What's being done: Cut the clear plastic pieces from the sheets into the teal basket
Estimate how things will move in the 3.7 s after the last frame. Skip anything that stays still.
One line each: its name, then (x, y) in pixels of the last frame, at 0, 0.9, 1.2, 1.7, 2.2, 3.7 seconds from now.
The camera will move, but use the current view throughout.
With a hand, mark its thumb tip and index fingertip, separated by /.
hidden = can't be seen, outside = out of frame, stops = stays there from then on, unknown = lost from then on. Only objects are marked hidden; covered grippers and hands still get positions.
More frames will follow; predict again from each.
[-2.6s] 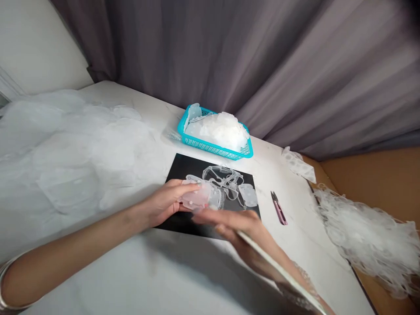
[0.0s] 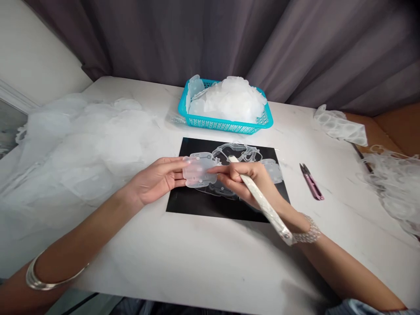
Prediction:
white craft knife: (261, 200) (273, 130) (275, 116) (237, 177) (268, 240) (310, 211)
clear plastic sheet with cutouts: (244, 159) (230, 173) (229, 173) (225, 173) (246, 176) (210, 171)
left hand: (192, 159)/(201, 160) (195, 164)/(201, 158) (197, 170)/(202, 159) (212, 168)/(212, 169) (237, 176)/(230, 184) (241, 213)/(245, 192)

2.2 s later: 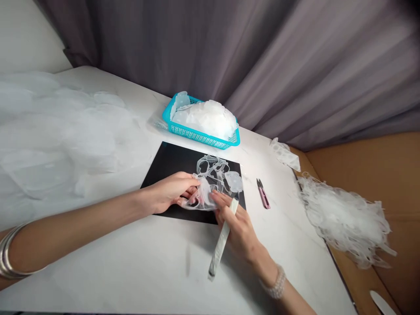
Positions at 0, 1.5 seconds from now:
white craft knife: (223, 238) (255, 212)
clear plastic sheet with cutouts: (213, 181) (183, 175)
left hand: (205, 180)/(199, 187) (206, 217)/(211, 198)
right hand: (219, 213)/(218, 221) (234, 186)/(221, 177)

